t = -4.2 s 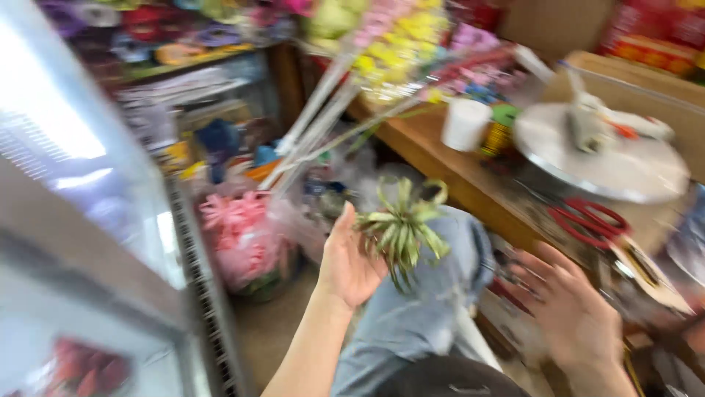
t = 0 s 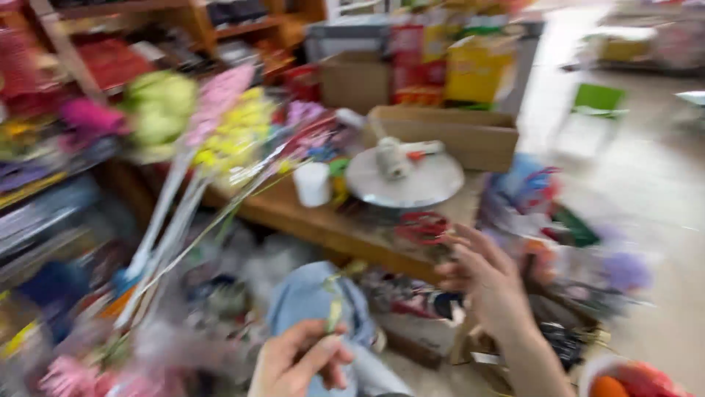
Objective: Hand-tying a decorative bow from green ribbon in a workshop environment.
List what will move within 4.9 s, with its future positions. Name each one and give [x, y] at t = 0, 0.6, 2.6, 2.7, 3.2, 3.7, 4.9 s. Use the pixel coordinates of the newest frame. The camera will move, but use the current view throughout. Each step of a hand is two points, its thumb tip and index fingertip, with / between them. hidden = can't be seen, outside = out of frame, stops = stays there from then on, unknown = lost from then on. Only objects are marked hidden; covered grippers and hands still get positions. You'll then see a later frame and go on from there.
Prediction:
long green ribbon: [334, 309] [359, 264] [357, 270] [359, 272] [358, 302] [352, 305] [393, 305]
left hand: [335, 342]/[345, 330] [331, 310]/[338, 312] [347, 307]/[354, 306] [350, 303]/[354, 306] [352, 311]/[352, 312] [349, 312]/[347, 314] [285, 315]/[292, 337]
right hand: [457, 251]/[454, 228] [365, 259]/[360, 249] [355, 295]/[359, 296] [357, 301]/[355, 296] [364, 310]/[358, 305] [360, 312]/[357, 306] [390, 303]/[387, 303]

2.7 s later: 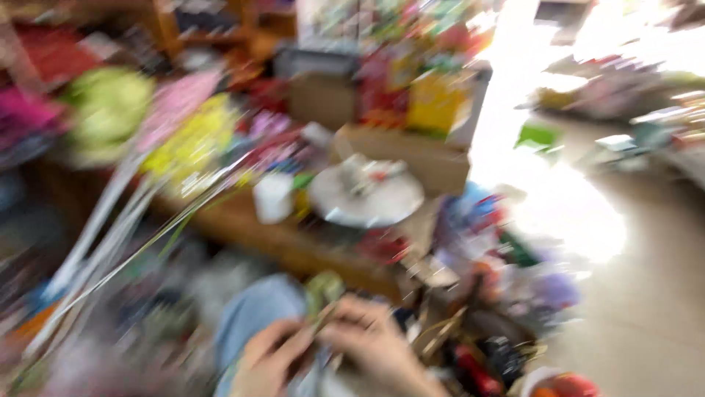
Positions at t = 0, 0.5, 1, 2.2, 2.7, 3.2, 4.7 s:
long green ribbon: [322, 300] [319, 333] [313, 336] [356, 337] [361, 359] [354, 327] [310, 353]
left hand: [310, 333]/[314, 335] [312, 344]/[312, 344] [309, 344]/[306, 345] [238, 348]/[244, 372] [257, 343]/[265, 360] [249, 363]/[257, 365] [285, 368]/[278, 336]
right hand: [318, 333]/[316, 327] [325, 341]/[319, 336] [320, 343]/[317, 337] [353, 336]/[351, 336] [351, 375]/[351, 372] [360, 322]/[358, 320] [307, 351]/[299, 362]

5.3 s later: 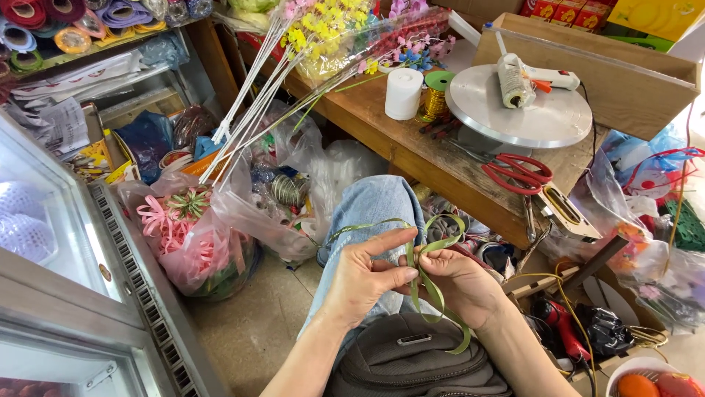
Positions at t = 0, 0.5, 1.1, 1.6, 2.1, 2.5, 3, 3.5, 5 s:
long green ribbon: [421, 259] [421, 259] [424, 253] [451, 268] [565, 230] [472, 238] [421, 242] [419, 242] [511, 272]
left hand: [415, 275]/[415, 235] [407, 275]/[419, 239] [408, 273]/[422, 239] [401, 247]/[405, 220] [411, 247]/[428, 237] [391, 248]/[390, 246] [394, 261]/[404, 238] [402, 265]/[406, 229] [355, 225]/[364, 223]
right hand: [420, 258]/[403, 261] [414, 261]/[406, 255] [417, 262]/[411, 243] [448, 257]/[436, 258] [594, 225]/[587, 208] [462, 249]/[463, 236] [414, 254]/[412, 249] [408, 247]/[404, 244] [506, 276]/[504, 265]

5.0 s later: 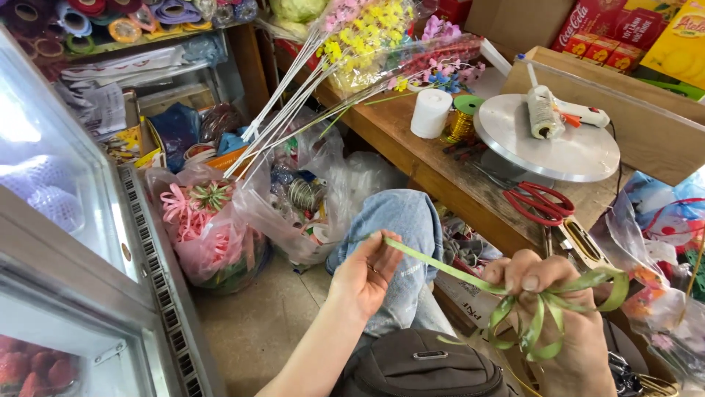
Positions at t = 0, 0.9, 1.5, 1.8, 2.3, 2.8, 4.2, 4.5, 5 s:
long green ribbon: [534, 298] [459, 276] [445, 277] [445, 276] [447, 282] [557, 257] [472, 265] [461, 267] [439, 269]
left hand: [377, 235]/[386, 234] [416, 264]/[412, 242] [429, 288]/[430, 250] [427, 290]/[430, 253] [416, 286]/[426, 249] [435, 246]/[450, 232] [402, 278]/[411, 250] [412, 285]/[421, 253] [419, 293]/[428, 255]
right hand: [533, 300]/[532, 289] [445, 279]/[441, 271] [434, 280]/[430, 271] [433, 278]/[429, 270] [443, 276]/[434, 254] [615, 261]/[563, 225] [459, 269]/[459, 259] [450, 274]/[452, 264] [429, 277]/[426, 270]

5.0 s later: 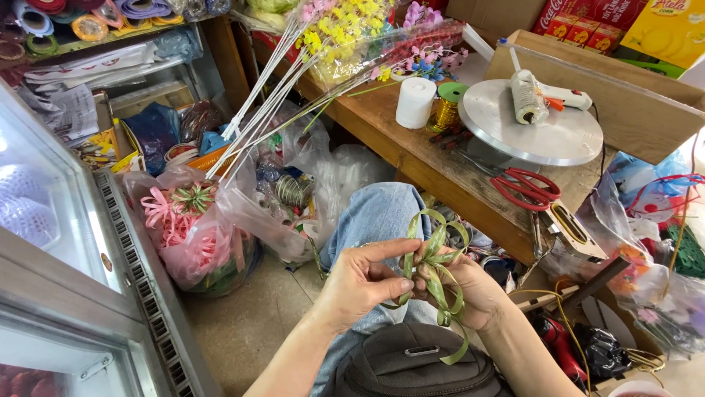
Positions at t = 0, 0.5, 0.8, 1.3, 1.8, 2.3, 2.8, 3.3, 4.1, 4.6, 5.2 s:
long green ribbon: [431, 260] [432, 258] [434, 258] [474, 248] [549, 267] [550, 290] [465, 267] [445, 270] [434, 269] [473, 260] [569, 218]
left hand: [411, 287]/[420, 248] [419, 284]/[424, 244] [418, 287]/[426, 243] [384, 253]/[387, 238] [363, 251]/[382, 251] [390, 208]/[393, 204] [412, 260]/[405, 229] [409, 283]/[409, 251] [413, 290]/[423, 257] [408, 254]/[410, 230] [423, 229]/[438, 228]
right hand: [421, 270]/[418, 262] [422, 266]/[416, 253] [421, 268]/[412, 244] [467, 229]/[457, 237] [549, 261]/[540, 258] [576, 262]/[555, 272] [457, 268]/[456, 259] [430, 274]/[428, 264] [419, 279]/[415, 270] [506, 276]/[486, 249] [592, 215]/[574, 200]

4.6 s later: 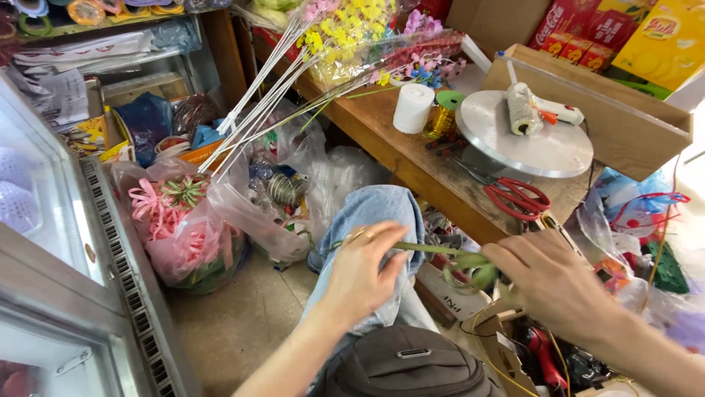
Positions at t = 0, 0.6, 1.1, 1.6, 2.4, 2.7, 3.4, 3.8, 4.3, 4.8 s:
long green ribbon: [468, 262] [566, 225] [454, 257] [431, 267] [434, 265] [433, 263] [465, 256] [513, 284] [543, 297] [451, 275]
left hand: [405, 254]/[408, 231] [425, 229]/[441, 228] [405, 272]/[413, 248] [403, 278]/[410, 255] [416, 285]/[420, 253] [414, 285]/[421, 253] [390, 256]/[393, 243] [361, 246]/[382, 249] [373, 212]/[362, 204] [408, 282]/[413, 255]
right hand: [499, 280]/[481, 253] [585, 223]/[569, 208] [448, 255]/[445, 254] [417, 270]/[417, 260] [423, 267]/[418, 255] [420, 268]/[417, 256] [462, 239]/[453, 245] [527, 278]/[509, 272] [577, 276]/[552, 281] [442, 278]/[437, 269]

